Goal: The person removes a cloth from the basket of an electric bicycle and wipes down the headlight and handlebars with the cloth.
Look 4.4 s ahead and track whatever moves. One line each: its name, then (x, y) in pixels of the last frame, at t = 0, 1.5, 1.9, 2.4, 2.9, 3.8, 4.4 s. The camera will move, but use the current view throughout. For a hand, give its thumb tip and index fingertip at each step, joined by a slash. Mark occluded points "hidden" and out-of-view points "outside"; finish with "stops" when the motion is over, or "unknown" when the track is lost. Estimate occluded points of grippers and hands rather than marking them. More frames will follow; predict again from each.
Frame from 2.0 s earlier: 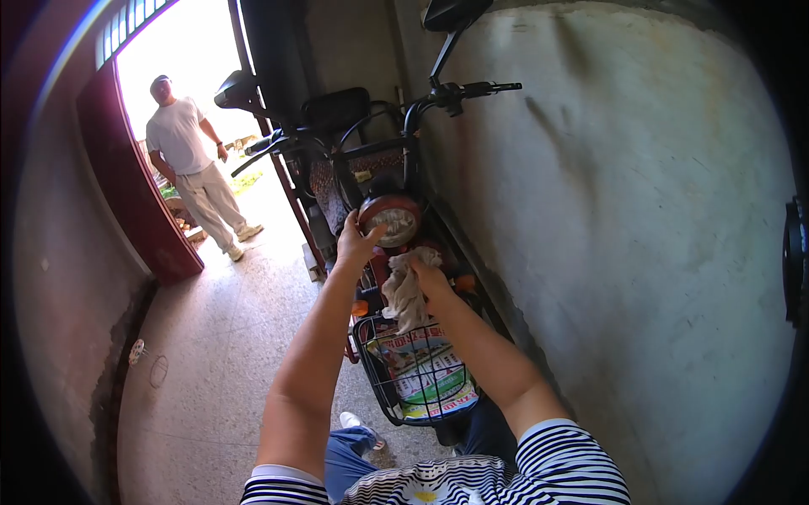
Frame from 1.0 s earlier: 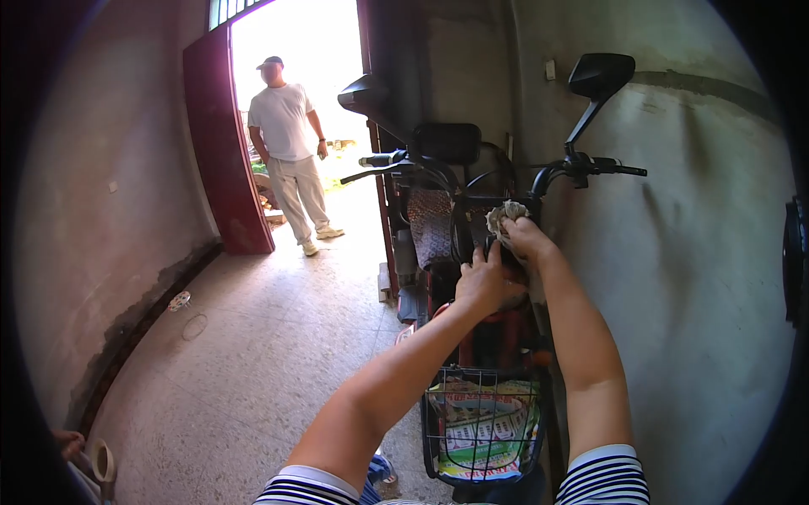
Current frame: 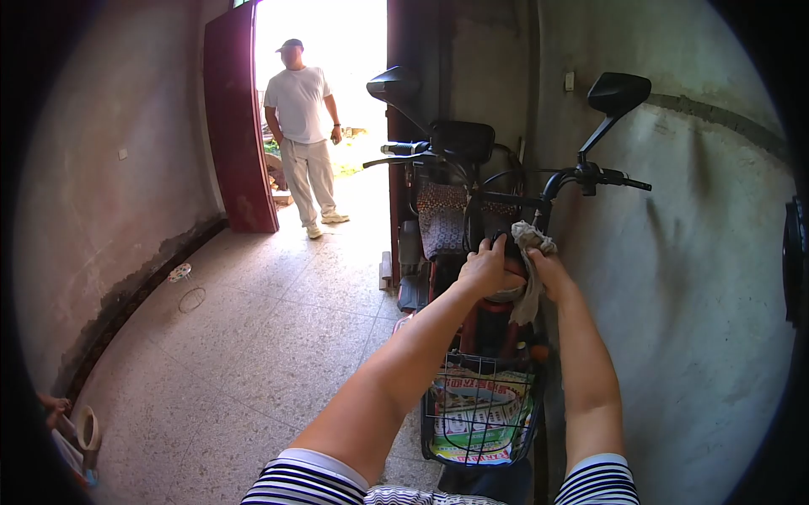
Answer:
beige cleaning cloth: (530, 259) (484, 320) (490, 354) (446, 325) (474, 259) (514, 325) (471, 285)
left hand: (519, 283)/(498, 232) (523, 276)/(501, 227) (490, 250)/(471, 228) (435, 303)/(439, 290) (478, 226)/(478, 233) (499, 298)/(502, 293) (484, 296)/(490, 275)
right hand: (528, 248)/(521, 245) (509, 296)/(486, 285) (493, 329)/(499, 318) (505, 280)/(518, 276) (491, 247)/(504, 228) (489, 253)/(505, 228) (497, 240)/(505, 224)

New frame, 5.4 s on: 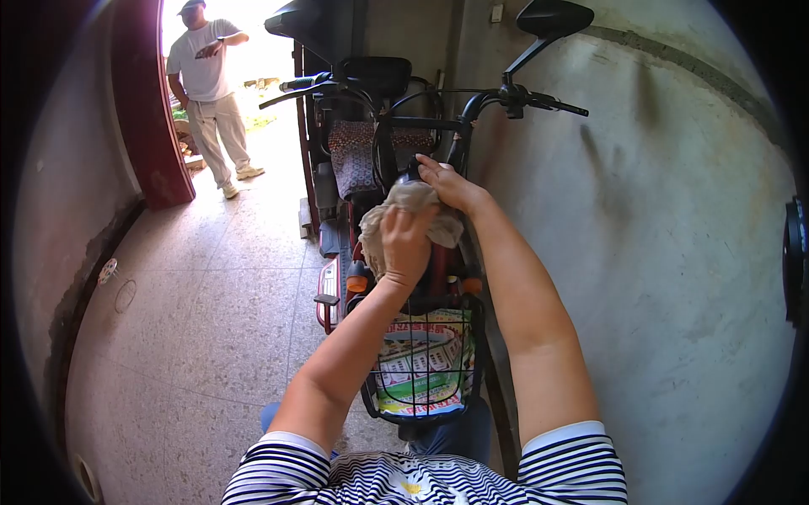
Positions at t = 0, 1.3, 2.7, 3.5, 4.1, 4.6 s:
beige cleaning cloth: (404, 215) (411, 245) (385, 296) (402, 292) (412, 251) (366, 241)
left hand: (416, 225)/(431, 202) (441, 267)/(444, 259) (411, 311)/(421, 299) (410, 301)/(401, 275) (402, 320)/(401, 298) (402, 320)/(401, 314)
right hand: (420, 167)/(420, 157) (436, 177)/(442, 157) unknown

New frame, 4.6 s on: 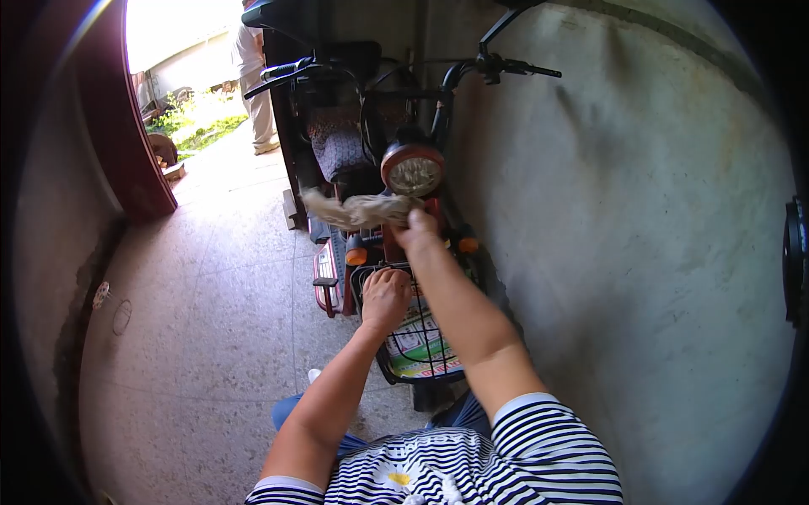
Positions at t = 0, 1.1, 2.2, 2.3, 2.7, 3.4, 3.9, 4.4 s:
beige cleaning cloth: (363, 211) (383, 232) (376, 239) (395, 241) (362, 252) (448, 208) (416, 214) (431, 208)
right hand: (410, 193)/(406, 195) (380, 206)/(389, 198) (388, 198)/(398, 193) (407, 204)/(414, 203) (368, 226)/(364, 217) (410, 217)/(412, 210) (368, 206)/(371, 197) (392, 220)/(390, 204)

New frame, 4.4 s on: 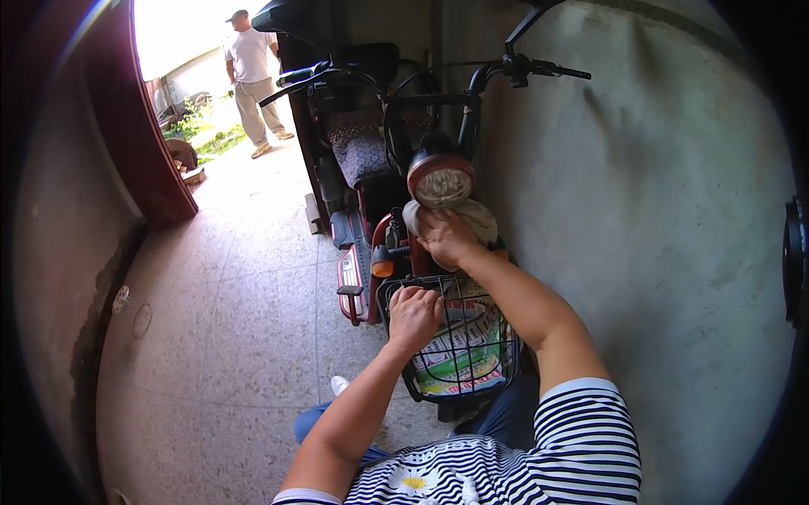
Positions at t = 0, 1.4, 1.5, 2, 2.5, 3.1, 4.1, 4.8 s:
beige cleaning cloth: (460, 221) (454, 230) (457, 232) (459, 240) (468, 247) (469, 251) (418, 248) (465, 259)
right hand: (420, 233)/(417, 217) (395, 216)/(399, 210) (392, 216)/(399, 207) (459, 247)/(450, 233) (457, 198)/(456, 199) (471, 236)/(473, 232) (417, 243)/(415, 237) (393, 244)/(391, 241)

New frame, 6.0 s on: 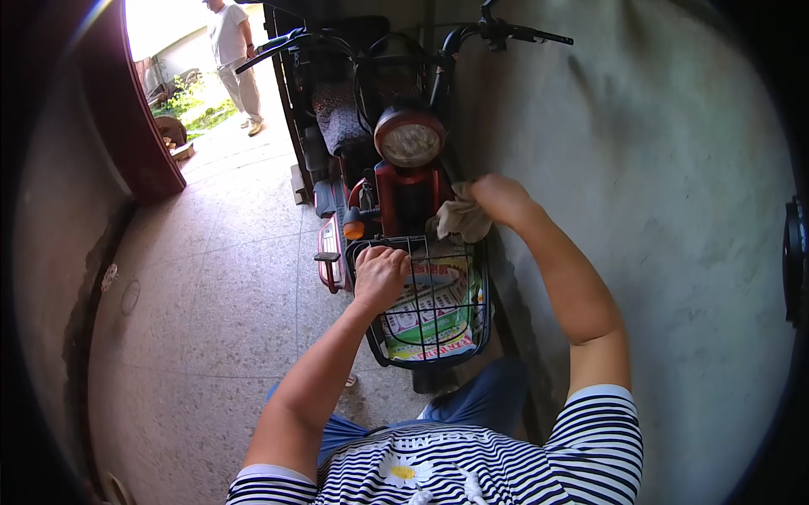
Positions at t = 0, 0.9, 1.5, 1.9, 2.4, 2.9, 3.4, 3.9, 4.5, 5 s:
beige cleaning cloth: (461, 216) (431, 194) (406, 205) (441, 221) (447, 176) (463, 128) (449, 130) (463, 127) (439, 115) (438, 118)
left hand: (408, 256)/(403, 258) (407, 256)/(403, 257) (407, 255)/(403, 257) (406, 256)/(402, 257) (407, 257)/(403, 259) (407, 257)/(403, 252) (405, 116)/(387, 85) (404, 123)/(393, 99) (410, 128)/(397, 101) (411, 130)/(398, 102)
right hand: (472, 197)/(473, 194) (440, 171)/(444, 169) (412, 181)/(411, 177) (379, 224)/(378, 213) (438, 108)/(444, 96) (462, 56)/(462, 45) (448, 72)/(445, 56) (438, 46)/(439, 43) (377, 56)/(368, 54) (379, 56)/(374, 49)

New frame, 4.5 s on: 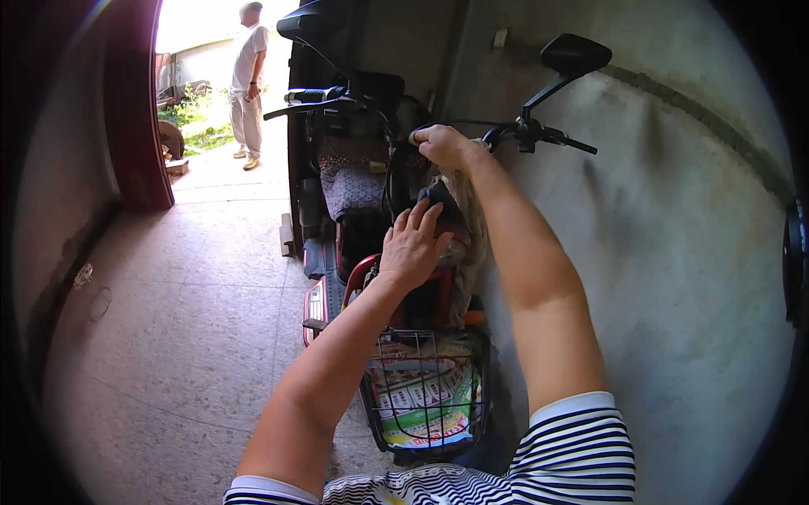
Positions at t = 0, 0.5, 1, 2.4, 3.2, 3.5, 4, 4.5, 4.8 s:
beige cleaning cloth: (469, 221) (468, 223) (466, 215) (408, 166) (430, 182) (409, 304) (379, 303) (396, 257) (397, 259)
left hand: (444, 234)/(434, 202) (444, 237)/(435, 204) (443, 231)/(431, 200) (432, 348)/(428, 329) (429, 345)/(427, 327) (360, 319)/(360, 302) (351, 228)/(349, 224) (382, 169)/(379, 159) (387, 175)/(383, 163)
right hand: (420, 146)/(409, 139) (421, 146)/(416, 136) (462, 163)/(447, 147) (406, 177)/(401, 166) (448, 139)/(440, 128) (399, 230)/(395, 199) (444, 342)/(444, 330) (464, 325)/(461, 319) (454, 325)/(452, 320)

